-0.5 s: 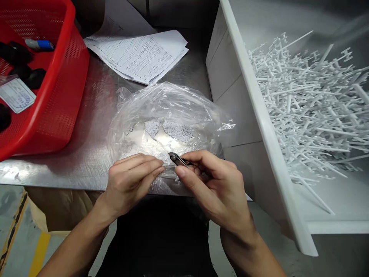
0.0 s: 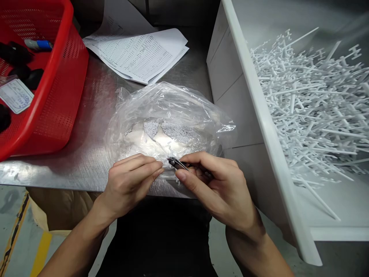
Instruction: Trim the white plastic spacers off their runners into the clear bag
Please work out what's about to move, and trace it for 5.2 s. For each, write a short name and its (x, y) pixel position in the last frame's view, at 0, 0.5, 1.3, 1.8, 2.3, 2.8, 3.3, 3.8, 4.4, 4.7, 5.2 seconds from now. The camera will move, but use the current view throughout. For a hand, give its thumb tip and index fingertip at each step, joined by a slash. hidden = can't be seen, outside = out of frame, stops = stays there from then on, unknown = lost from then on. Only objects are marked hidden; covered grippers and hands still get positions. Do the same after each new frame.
metal nail clipper: (176, 163) (176, 154) (179, 152) (177, 151) (177, 152) (178, 152) (181, 156) (181, 160) (179, 155) (179, 162) (177, 163)
white plastic runner with spacers: (168, 167) (175, 164) (173, 163) (173, 163) (174, 164) (174, 163) (169, 156) (168, 157) (168, 153) stops
left hand: (159, 168)/(164, 169) (158, 167)/(164, 169) (159, 167)/(163, 168) (159, 167)/(166, 168) (159, 167)/(168, 167) (160, 167)/(167, 167) (156, 159)/(158, 160) (155, 158)/(157, 159) stops
right hand: (174, 170)/(178, 168) (173, 157)/(178, 165) (174, 156)/(180, 162) (173, 157)/(178, 161) (173, 155)/(177, 161) (177, 152)/(179, 162) (180, 157)/(180, 162) (178, 161)/(181, 166) (179, 155)/(180, 162) (177, 165)/(179, 167) (176, 166)/(177, 168)

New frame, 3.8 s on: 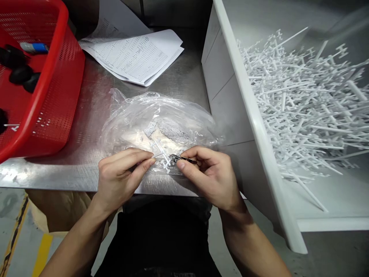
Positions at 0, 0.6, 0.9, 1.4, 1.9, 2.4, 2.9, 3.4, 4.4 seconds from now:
metal nail clipper: (177, 158) (176, 154) (175, 161) (173, 161) (179, 155) (177, 148) (176, 147) (177, 148) (175, 151)
white plastic runner with spacers: (164, 156) (164, 153) (163, 154) (163, 154) (164, 151) (170, 160) (171, 159) (171, 159) (173, 162)
left hand: (152, 158)/(154, 158) (153, 155)/(154, 156) (154, 155)/(154, 157) (153, 156)/(155, 158) (152, 153)/(155, 154) (156, 163)/(162, 164) stops
right hand: (174, 160)/(178, 165) (175, 154)/(177, 161) (173, 163)/(176, 166) (172, 165)/(174, 167) (177, 157)/(178, 159) (176, 151)/(176, 151) (174, 149)/(175, 154) (174, 147)/(175, 156) (173, 154)/(174, 158)

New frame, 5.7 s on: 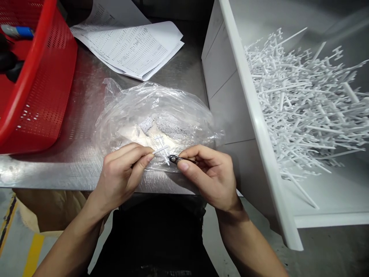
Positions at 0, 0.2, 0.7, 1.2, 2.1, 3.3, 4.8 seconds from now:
metal nail clipper: (175, 159) (175, 159) (172, 158) (179, 150) (174, 151) (182, 158) (188, 60)
white plastic runner with spacers: (163, 151) (163, 151) (162, 149) (162, 147) (161, 147) (70, 203) hidden
clear plastic bag: (157, 125) (157, 125) (157, 125) (157, 125) (157, 125) (157, 125) (133, 95)
left hand: (150, 154)/(154, 156) (150, 154)/(154, 156) (150, 153)/(154, 155) (149, 152)/(153, 153) (147, 152)/(152, 152) (74, 202)/(66, 212) (107, 65)/(100, 45)
right hand: (173, 160)/(177, 164) (173, 161)/(176, 165) (171, 160)/(174, 165) (178, 150)/(179, 158) (173, 153)/(173, 157) (175, 163)/(180, 158) (179, 61)/(183, 75)

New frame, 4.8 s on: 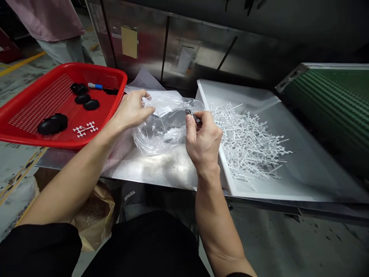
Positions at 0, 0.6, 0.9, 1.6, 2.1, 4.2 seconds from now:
metal nail clipper: (191, 115) (179, 153) (180, 161) (185, 153) (173, 133) (192, 168)
clear plastic bag: (164, 123) (172, 145) (173, 146) (174, 137) (172, 128) (172, 130)
left hand: (153, 109)/(150, 101) (166, 137)/(167, 131) (158, 122)/(164, 120) (171, 159)/(170, 157) (167, 159)/(170, 158) (254, 112)/(241, 106)
right hand: (188, 116)/(188, 119) (180, 154)/(179, 153) (180, 161)/(180, 164) (183, 152)/(182, 150) (173, 133)/(173, 139) (188, 174)/(188, 168)

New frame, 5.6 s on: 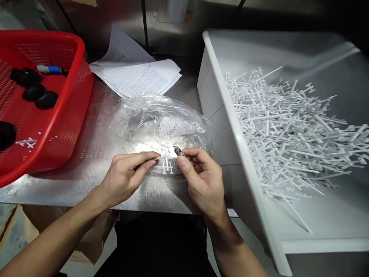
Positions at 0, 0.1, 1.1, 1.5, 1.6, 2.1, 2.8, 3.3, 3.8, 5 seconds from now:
metal nail clipper: (179, 152) (180, 152) (177, 153) (177, 153) (176, 153) (177, 150) (175, 153) (176, 149) (179, 157) (175, 160)
white plastic runner with spacers: (167, 158) (168, 159) (170, 164) (170, 165) (171, 165) (171, 161) (172, 163) (173, 161) (166, 152) (165, 151)
left hand: (155, 161)/(159, 157) (155, 162)/(159, 159) (157, 166)/(163, 162) (156, 166)/(165, 164) (156, 166)/(166, 165) (158, 163)/(166, 161) (158, 163)/(168, 162) (160, 162)/(168, 161) (156, 156)/(160, 153) (156, 155)/(159, 153)

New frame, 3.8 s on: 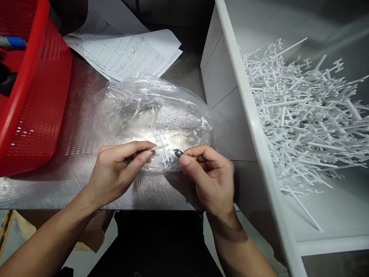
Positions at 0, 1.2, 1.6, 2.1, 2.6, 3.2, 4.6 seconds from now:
metal nail clipper: (179, 154) (174, 157) (172, 157) (173, 154) (182, 148) (181, 145) (177, 149)
white plastic runner with spacers: (164, 147) (163, 145) (163, 145) (164, 144) (163, 145) (168, 156) (171, 158)
left hand: (152, 152)/(157, 148) (152, 151)/(156, 148) (152, 151)/(157, 147) (152, 150)/(158, 146) (148, 148)/(157, 147) (152, 155)/(163, 154) (155, 156)/(163, 156)
right hand: (178, 155)/(181, 160) (172, 158)/(176, 160) (170, 161)/(172, 162) (171, 154)/(174, 162) (181, 149)/(182, 149) (178, 148)/(181, 147) (175, 151)/(177, 154)

